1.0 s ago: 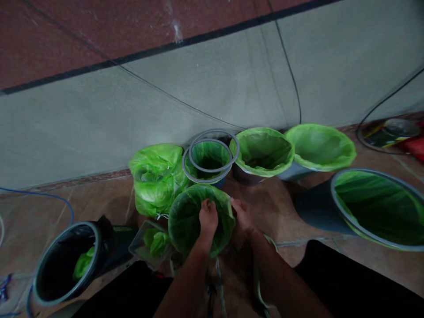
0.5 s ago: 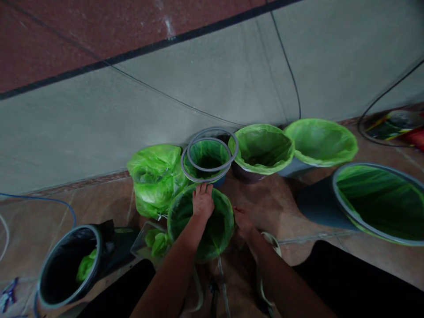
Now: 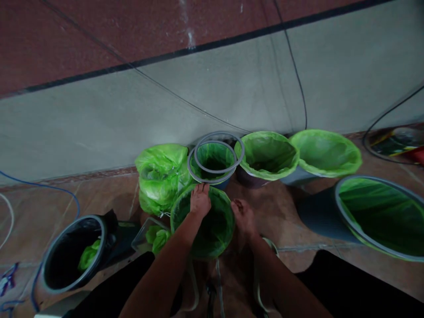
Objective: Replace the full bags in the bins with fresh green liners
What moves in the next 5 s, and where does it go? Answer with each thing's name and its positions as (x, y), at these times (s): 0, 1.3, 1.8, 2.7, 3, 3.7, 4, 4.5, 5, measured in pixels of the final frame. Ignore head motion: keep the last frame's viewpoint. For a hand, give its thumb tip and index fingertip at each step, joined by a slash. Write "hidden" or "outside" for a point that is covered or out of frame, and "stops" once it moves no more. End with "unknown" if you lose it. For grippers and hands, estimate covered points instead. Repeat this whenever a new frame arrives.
green bin liner: (203, 221) (215, 234) (214, 235) (215, 234) (216, 235) (212, 226) stops
small round waste bin: (203, 224) (216, 236) (215, 237) (215, 237) (216, 237) (213, 230) stops
left hand: (207, 197)/(208, 184) (201, 198)/(202, 197) (199, 204)/(204, 196) (201, 190)/(203, 196) (201, 202)/(200, 199) (196, 198)/(190, 189) (196, 193)/(199, 193) (191, 208)/(194, 207) (199, 192)/(194, 185)
right hand: (233, 205)/(233, 202) (218, 198)/(217, 195) (226, 201)/(219, 195) (212, 191)/(212, 194) (215, 197)/(215, 197) unknown

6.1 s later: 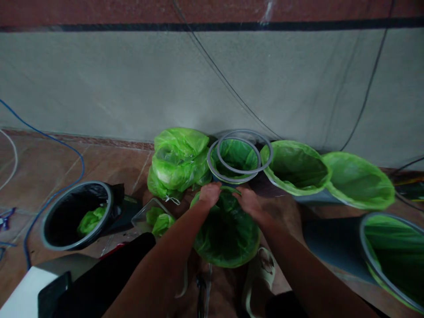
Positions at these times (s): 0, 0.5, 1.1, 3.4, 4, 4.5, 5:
green bin liner: (225, 226) (223, 224) (222, 228) (218, 222) (219, 219) (218, 221) (218, 222)
small round waste bin: (225, 230) (223, 227) (222, 231) (218, 226) (219, 222) (218, 225) (218, 226)
left hand: (220, 193)/(220, 190) (207, 193)/(201, 180) (214, 190)/(216, 191) (206, 192)/(203, 176) (213, 184)/(216, 182) (200, 195)/(205, 196) (214, 178)/(210, 184)

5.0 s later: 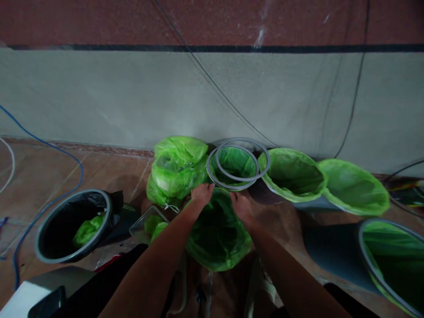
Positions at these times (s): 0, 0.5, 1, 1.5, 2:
left hand: (213, 185)/(210, 190) (209, 198)/(206, 189) (207, 199)/(206, 189) (199, 206)/(202, 207) (220, 193)/(212, 184)
right hand: (233, 193)/(232, 197) (236, 203)/(235, 202) (245, 220)/(252, 215) (242, 210)/(239, 212) (233, 198)/(239, 193)

